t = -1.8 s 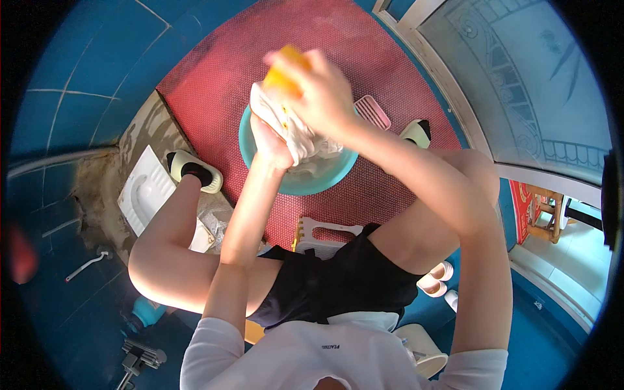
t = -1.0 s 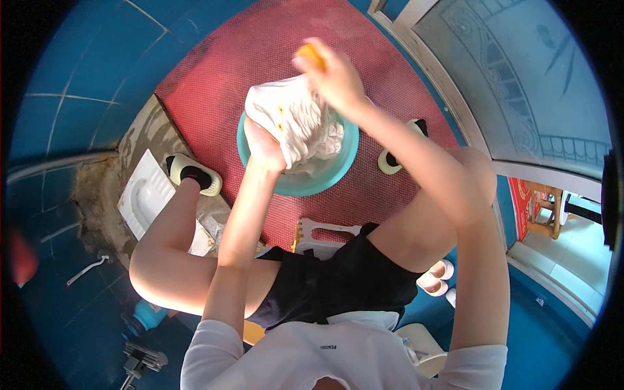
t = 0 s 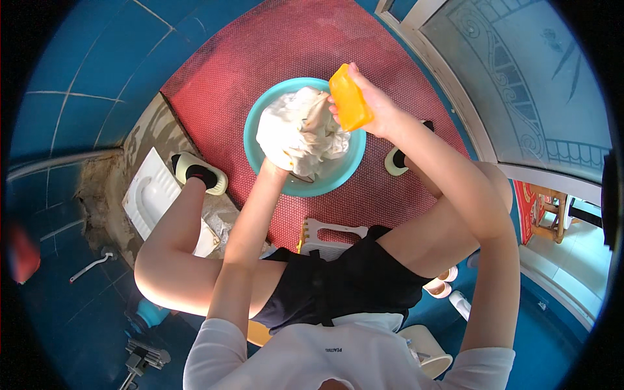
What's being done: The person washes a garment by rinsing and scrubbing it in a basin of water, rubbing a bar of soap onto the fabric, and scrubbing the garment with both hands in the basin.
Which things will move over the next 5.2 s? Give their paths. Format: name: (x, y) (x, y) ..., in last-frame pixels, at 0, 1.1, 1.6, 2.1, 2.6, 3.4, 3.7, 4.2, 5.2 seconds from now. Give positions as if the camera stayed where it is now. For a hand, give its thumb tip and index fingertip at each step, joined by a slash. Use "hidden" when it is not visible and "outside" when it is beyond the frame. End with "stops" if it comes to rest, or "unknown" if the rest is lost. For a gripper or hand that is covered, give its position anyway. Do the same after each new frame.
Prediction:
yellow soap bar: (350, 97) (364, 71) (383, 56) (321, 104) (300, 121) (320, 76) (334, 68) (357, 86) (352, 96)
white patterned garment: (300, 132) (309, 133) (323, 129) (314, 155) (307, 167) (321, 136) (325, 133) (313, 122) (320, 133)
left hand: (293, 109)/(304, 98) (270, 109)/(314, 97) (307, 119)/(331, 107) (281, 106)/(324, 96) (267, 103)/(315, 94) (265, 99)/(313, 88) (271, 104)/(324, 95) (278, 99)/(318, 86) (329, 124)/(325, 109)
right hand: (353, 65)/(333, 87) (369, 36)/(348, 54) (399, 17)/(367, 37) (313, 130)/(297, 95) (298, 139)/(287, 113) (308, 94)/(306, 70) (318, 82)/(318, 60) (372, 47)/(338, 46) (367, 49)/(317, 53)

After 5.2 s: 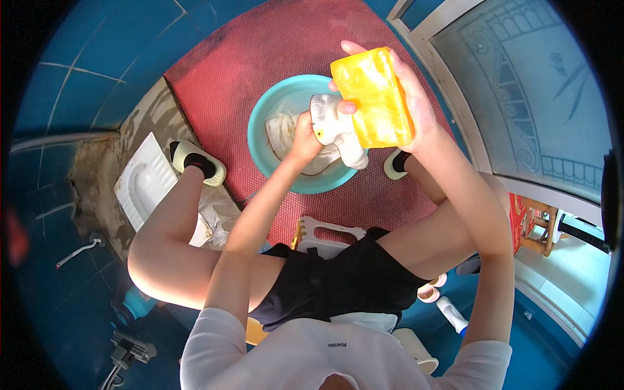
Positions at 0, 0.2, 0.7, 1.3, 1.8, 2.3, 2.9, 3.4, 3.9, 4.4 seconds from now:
yellow soap bar: (373, 98) (371, 103) (359, 121) (316, 188) (386, 98) (302, 125) (300, 133) (316, 123) (336, 98) (310, 118)
white patterned garment: (330, 132) (327, 132) (318, 124) (322, 112) (313, 113) (322, 90) (322, 88) (325, 88) (318, 144) (317, 146)
left hand: (340, 124)/(337, 108) (339, 120)/(331, 104) (319, 102)/(320, 89) (301, 106)/(324, 98) (287, 97)/(320, 85) (291, 95)/(323, 80) (287, 97)/(318, 78) (295, 94)/(327, 86) (301, 96)/(328, 85) (286, 101)/(311, 86)
right hand: (395, 56)/(344, 52) (391, 58)/(336, 57) (378, 77)/(324, 76) (301, 179)/(272, 165) (382, 73)/(361, 56) (298, 143)/(277, 113) (295, 144)/(277, 117) (308, 144)/(291, 121) (315, 123)/(304, 95) (301, 129)/(287, 101)

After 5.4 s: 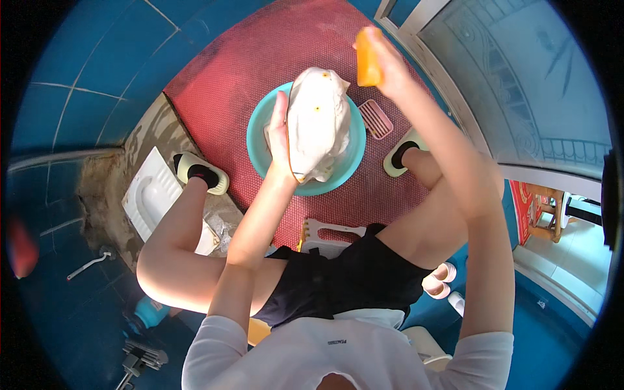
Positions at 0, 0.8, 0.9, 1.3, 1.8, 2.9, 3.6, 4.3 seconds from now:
yellow soap bar: (368, 58) (376, 115) (377, 117) (367, 122) stops
white patterned garment: (318, 124) (306, 138) (310, 132) (309, 135) (310, 114) (309, 130) (308, 130) (287, 128)
left hand: (283, 96)/(325, 89) (282, 116)/(294, 115) (294, 113)/(300, 110) (287, 104)/(299, 112) (315, 112)/(318, 91) (290, 117)/(289, 108) (293, 117)/(296, 125) (291, 117)/(303, 120)
right hand: (369, 34)/(365, 32) (377, 122)/(378, 113) (377, 125)/(380, 115) (351, 96)/(347, 87) (314, 85)/(322, 86) (336, 113)/(336, 108) (324, 105)/(326, 108) (290, 120)/(297, 135)

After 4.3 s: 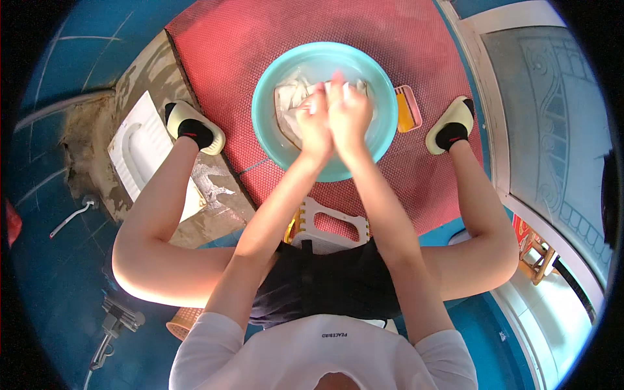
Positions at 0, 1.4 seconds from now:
white patterned garment: (310, 102) (324, 109)
left hand: (318, 90)/(331, 96) (322, 129)/(325, 132)
right hand: (317, 96)/(321, 115) (323, 191)/(328, 178)

